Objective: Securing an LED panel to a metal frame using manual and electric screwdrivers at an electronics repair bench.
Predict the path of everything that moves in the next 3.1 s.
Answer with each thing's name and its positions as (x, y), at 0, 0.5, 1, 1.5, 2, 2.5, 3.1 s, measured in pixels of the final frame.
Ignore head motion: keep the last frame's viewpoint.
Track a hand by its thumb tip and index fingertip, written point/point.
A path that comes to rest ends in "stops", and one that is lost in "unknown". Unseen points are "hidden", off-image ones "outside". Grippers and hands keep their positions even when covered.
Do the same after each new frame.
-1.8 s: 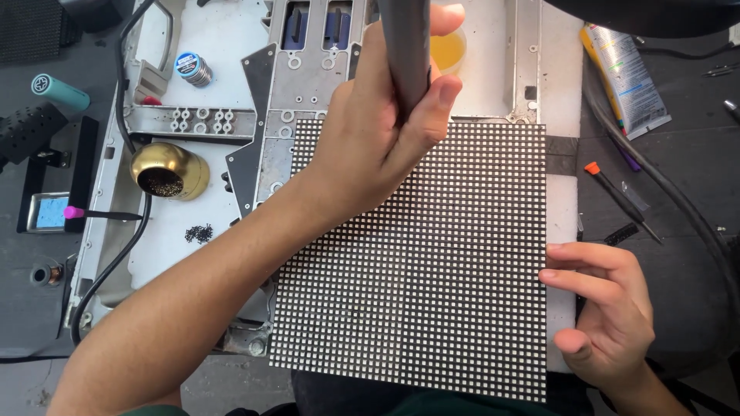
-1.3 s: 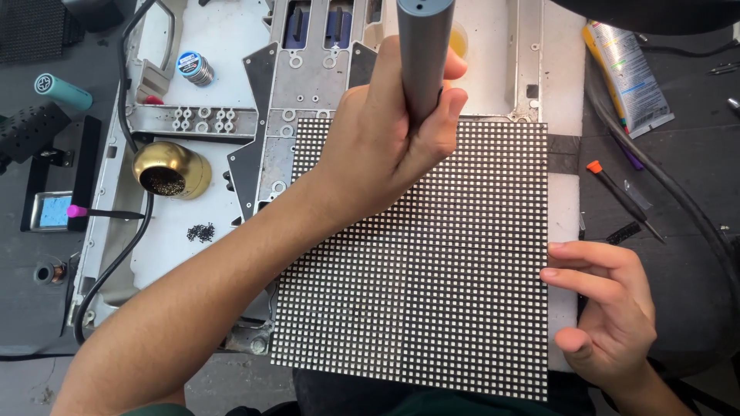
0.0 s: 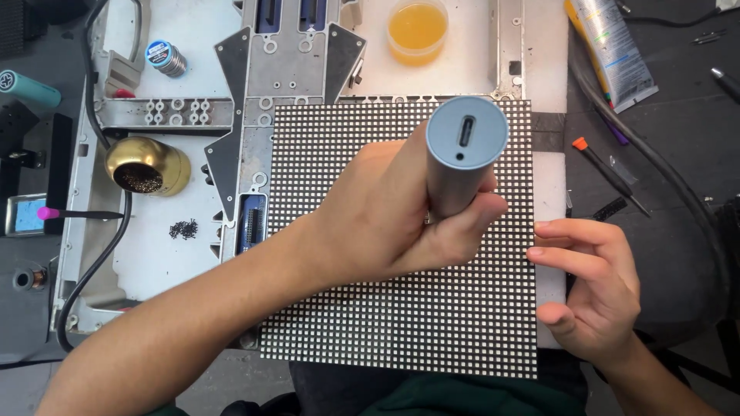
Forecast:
grey electric screwdriver: (458, 179) (455, 169) (466, 186) (473, 196) (368, 87) (415, 82) (418, 80)
left hand: (492, 212)/(481, 174) (494, 204)/(481, 163) (498, 213)/(479, 170) (503, 216)/(475, 181) (454, 129)/(452, 130) (470, 133)/(458, 112) (470, 131)/(459, 108)

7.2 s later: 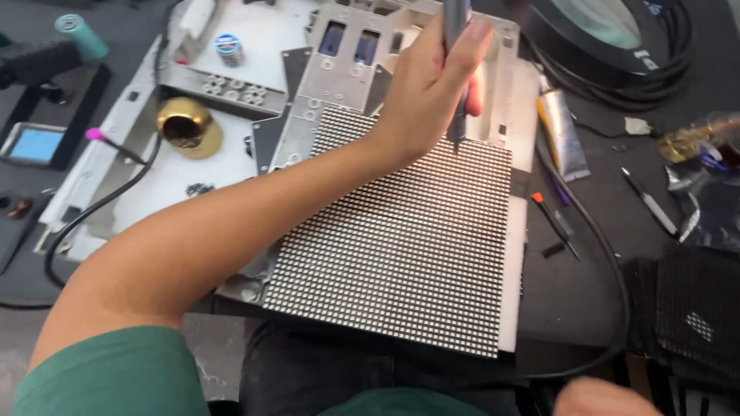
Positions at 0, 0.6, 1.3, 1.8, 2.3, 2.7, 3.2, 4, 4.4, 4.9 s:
grey electric screwdriver: (458, 58) (460, 80) (466, 100) (470, 104) (470, 109) (471, 107) (478, 101) (468, 49) (476, 55) (455, 41)
stack of black mesh panel covers: (691, 312) (691, 312) (697, 298) (699, 291) (705, 282) (706, 260) (666, 257) stops
left hand: (482, 29)/(474, 63) (481, 47)/(462, 60) (481, 54)/(464, 75) (485, 56)/(468, 77) (488, 62)/(467, 83) (486, 61)/(469, 81) (492, 60)/(470, 76) (493, 57)/(484, 73) (505, 72)/(488, 84) (483, 54)/(475, 73)

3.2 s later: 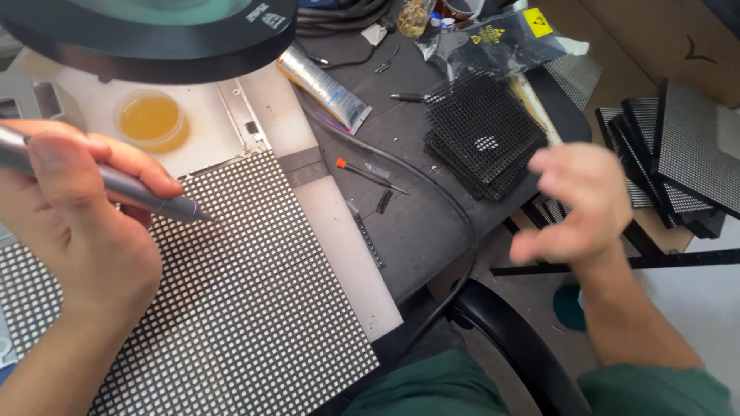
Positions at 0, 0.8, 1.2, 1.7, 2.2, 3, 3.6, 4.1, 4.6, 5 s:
grey electric screwdriver: (106, 181) outside (34, 136) outside outside (16, 153) (39, 144) (105, 137) (136, 142) (72, 112)
black ring magnifier lamp: (150, 25) (150, 25) (150, 25) (150, 25) outside hidden hidden hidden hidden hidden
left hand: (43, 141)/(78, 151) (39, 138)/(77, 145) (87, 139)/(108, 147) (16, 145)/(69, 150) (26, 163)/(74, 160) (72, 164)/(110, 167) (100, 153)/(126, 162) (146, 157)/(147, 157) (174, 161)/(170, 157) (132, 132)/(140, 136)
right hand: (505, 254)/(536, 181) (331, 415)/outside (304, 399)/outside (203, 151)/(186, 110) outside (291, 414)/outside (289, 386)/(243, 414) (291, 388)/outside (294, 388)/outside (298, 383)/outside

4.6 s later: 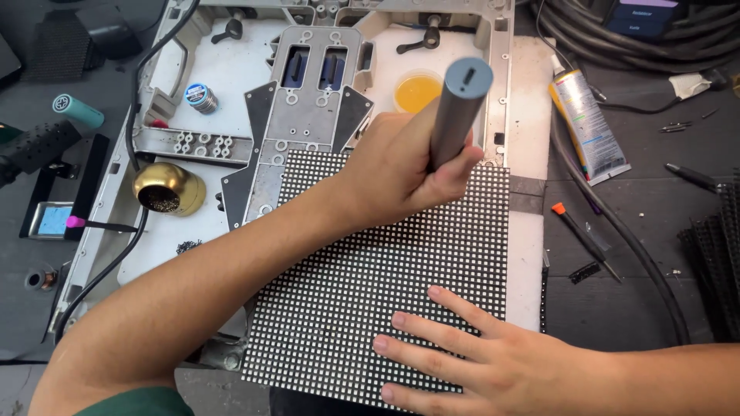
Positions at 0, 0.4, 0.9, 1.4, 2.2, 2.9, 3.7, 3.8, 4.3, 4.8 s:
grey electric screwdriver: (452, 127) (432, 88) (433, 59) (434, 63) (451, 81) (401, 51) (353, 67) (352, 68) (338, 69) (342, 71)
left hand: (475, 158)/(464, 149) (468, 123)/(457, 123) (474, 81)/(451, 87) (470, 81)/(450, 83) (478, 108)/(460, 103) (451, 64)/(436, 72) (390, 80)/(382, 87) (388, 81)/(380, 89) (368, 58)/(366, 73) (371, 63)/(370, 79)

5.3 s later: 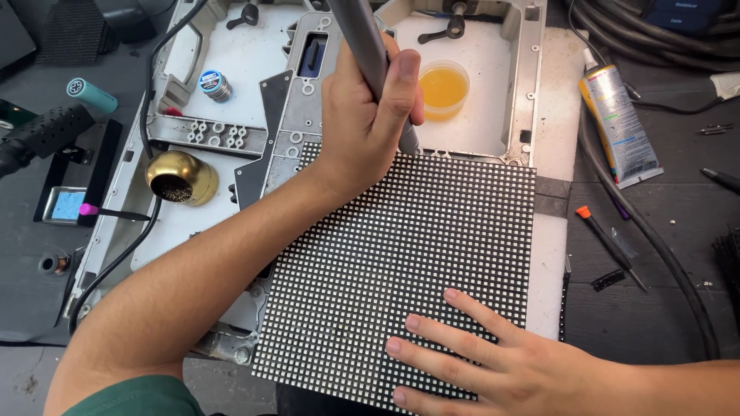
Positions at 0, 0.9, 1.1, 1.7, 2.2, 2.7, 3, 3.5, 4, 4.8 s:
grey electric screwdriver: (372, 58) (367, 58) (371, 61) (421, 67) (417, 68) (421, 68) (429, 61) (470, 115) (507, 205) (541, 246)
left hand: (409, 59)/(403, 71) (406, 60)/(400, 71) (413, 66)/(405, 79) (455, 89)/(441, 80) (454, 87)/(436, 79) (452, 88)/(437, 77) (463, 87)/(443, 79) (525, 161)/(503, 160) (551, 259)/(525, 243) (561, 285)/(544, 233)
right hand: (448, 398)/(394, 394) (447, 399)/(393, 395) (447, 400)/(393, 395) (446, 401)/(397, 395) (447, 400)/(400, 394) (447, 402)/(400, 397) (450, 404)/(401, 398) outside/(403, 398) outside/(407, 397) outside/(407, 397)

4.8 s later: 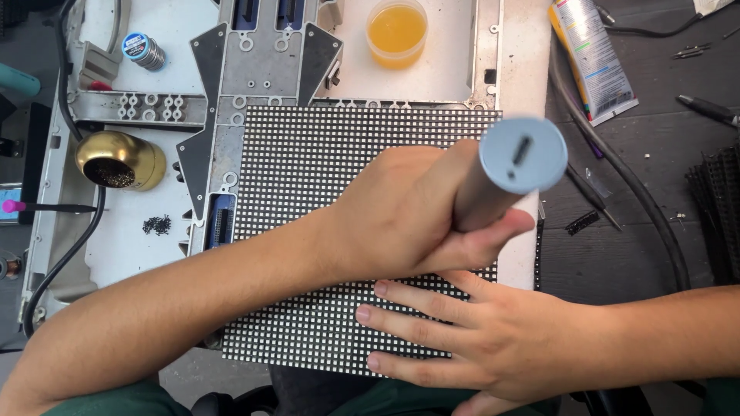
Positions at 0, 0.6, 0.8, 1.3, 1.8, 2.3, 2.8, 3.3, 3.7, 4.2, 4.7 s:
grey electric screwdriver: (495, 191) (509, 207) (512, 206) (444, 63) (475, 108) (489, 122) (499, 138) (444, 31) (474, 21) (482, 28) (498, 56)
left hand: (518, 231)/(497, 176) (526, 241)/(485, 207) (525, 252)/(498, 194) (499, 125)/(481, 119) (518, 158)/(491, 140) (524, 165)/(485, 136) (528, 173)/(496, 135) (513, 65)/(482, 67) (522, 69)/(491, 65) (521, 77)/(492, 63) (525, 102)/(489, 76)
right hand: (470, 414)/(373, 362) outside/(373, 361) outside/(373, 363) (444, 381)/(374, 363) (443, 376)/(377, 361) (443, 375)/(377, 362) (450, 388)/(378, 364) (453, 399)/(373, 365) (431, 371)/(375, 361) (434, 372)/(374, 363) (440, 372)/(377, 363)

